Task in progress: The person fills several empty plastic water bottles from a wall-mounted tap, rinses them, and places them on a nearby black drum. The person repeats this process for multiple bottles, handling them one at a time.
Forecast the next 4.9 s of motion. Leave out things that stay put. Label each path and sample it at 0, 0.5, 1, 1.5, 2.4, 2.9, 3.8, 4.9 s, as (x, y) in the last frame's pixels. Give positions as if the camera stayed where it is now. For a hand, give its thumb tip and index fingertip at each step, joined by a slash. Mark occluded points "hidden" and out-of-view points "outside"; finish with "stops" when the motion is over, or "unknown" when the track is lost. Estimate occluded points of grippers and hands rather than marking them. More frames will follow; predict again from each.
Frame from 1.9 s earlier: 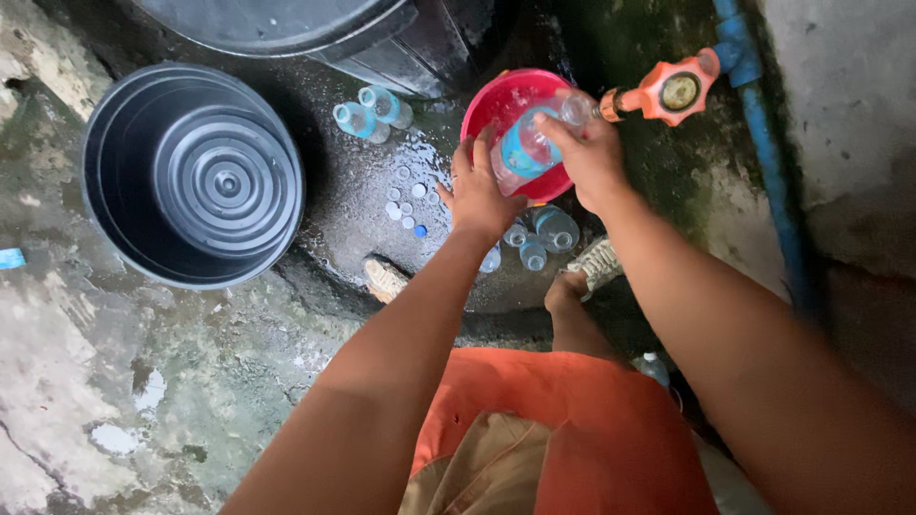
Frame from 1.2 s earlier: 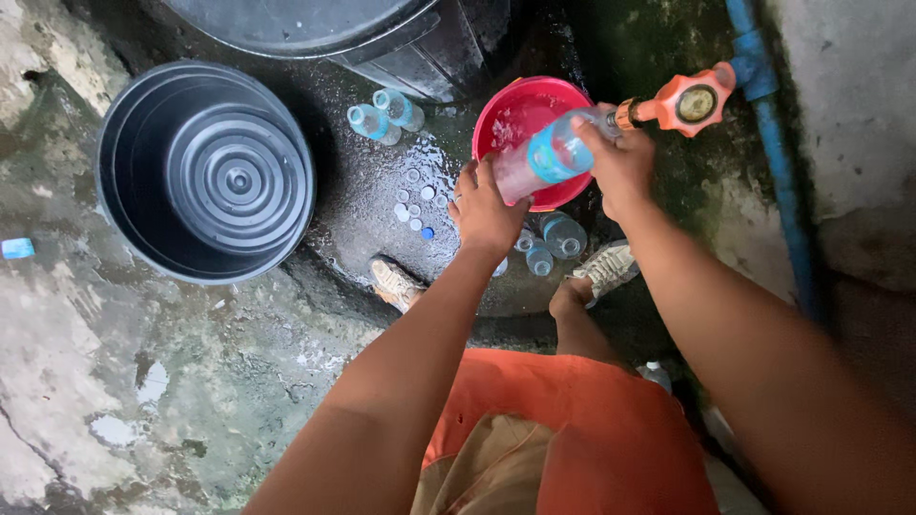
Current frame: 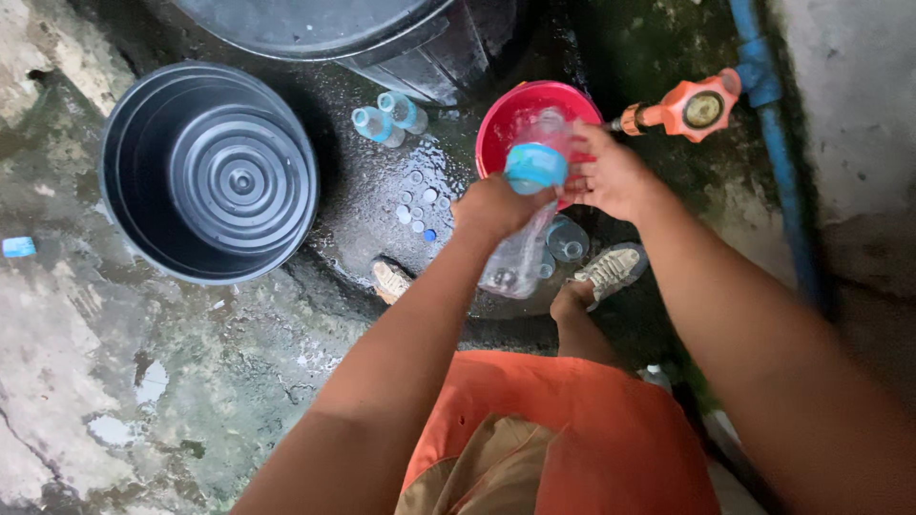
clear plastic bottle with light blue label: (527, 197) (527, 215) (514, 216) (534, 170) (564, 149) (564, 148) (570, 144) (573, 135)
left hand: (553, 198)/(498, 188) (509, 166)/(534, 194) (524, 188)/(507, 207) (533, 233)/(483, 174) (540, 239)/(497, 182) (547, 231)/(506, 179) (563, 197)/(547, 120) (579, 186)/(551, 100)
right hand: (580, 127)/(564, 147) (556, 167)/(547, 174) (551, 162)/(541, 172) (542, 170)/(572, 138) (562, 154)/(603, 111) (564, 149)/(599, 112) (557, 150)/(598, 109) (556, 153)/(591, 122)

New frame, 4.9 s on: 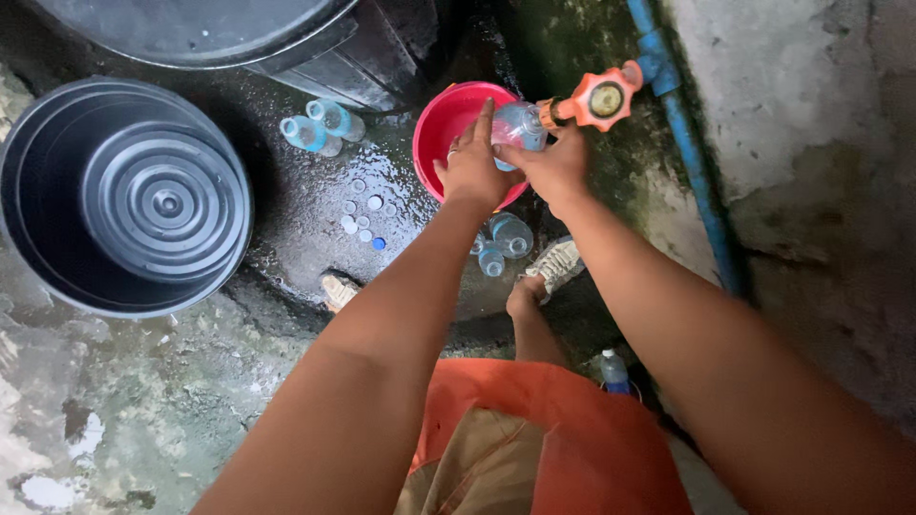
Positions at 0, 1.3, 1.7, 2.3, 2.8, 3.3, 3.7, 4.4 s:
right hand: (500, 152)/(531, 118) (585, 125)/(627, 63) (582, 128)/(625, 68) (578, 129)/(629, 65) (579, 128)/(615, 66) (574, 130)/(611, 69) stops

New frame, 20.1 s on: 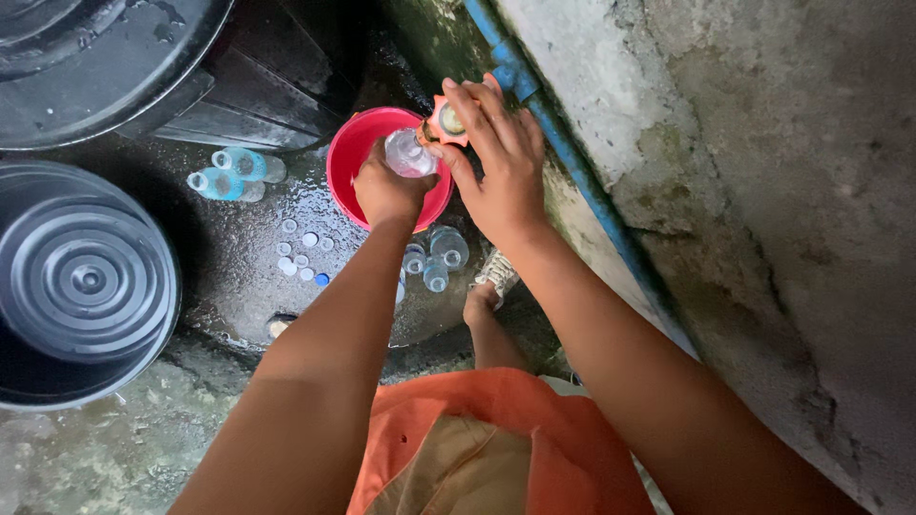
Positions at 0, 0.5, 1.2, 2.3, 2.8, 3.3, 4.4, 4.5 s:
clear plastic bottle with light blue label: (409, 154) (409, 155) (404, 156) (345, 223) (148, 387) outside outside outside
orange tap handle: (452, 119) (446, 121) (438, 121) (474, 172) (474, 172) (474, 172) hidden hidden
left hand: (436, 181)/(381, 141) (435, 180)/(379, 140) (432, 177)/(374, 139) (383, 240)/(297, 208) (174, 454)/(36, 387) outside outside outside
right hand: (442, 150)/(452, 85) (440, 151)/(445, 87) (408, 130)/(460, 94) (407, 279)/(388, 193) (233, 395)/(162, 296) outside outside outside

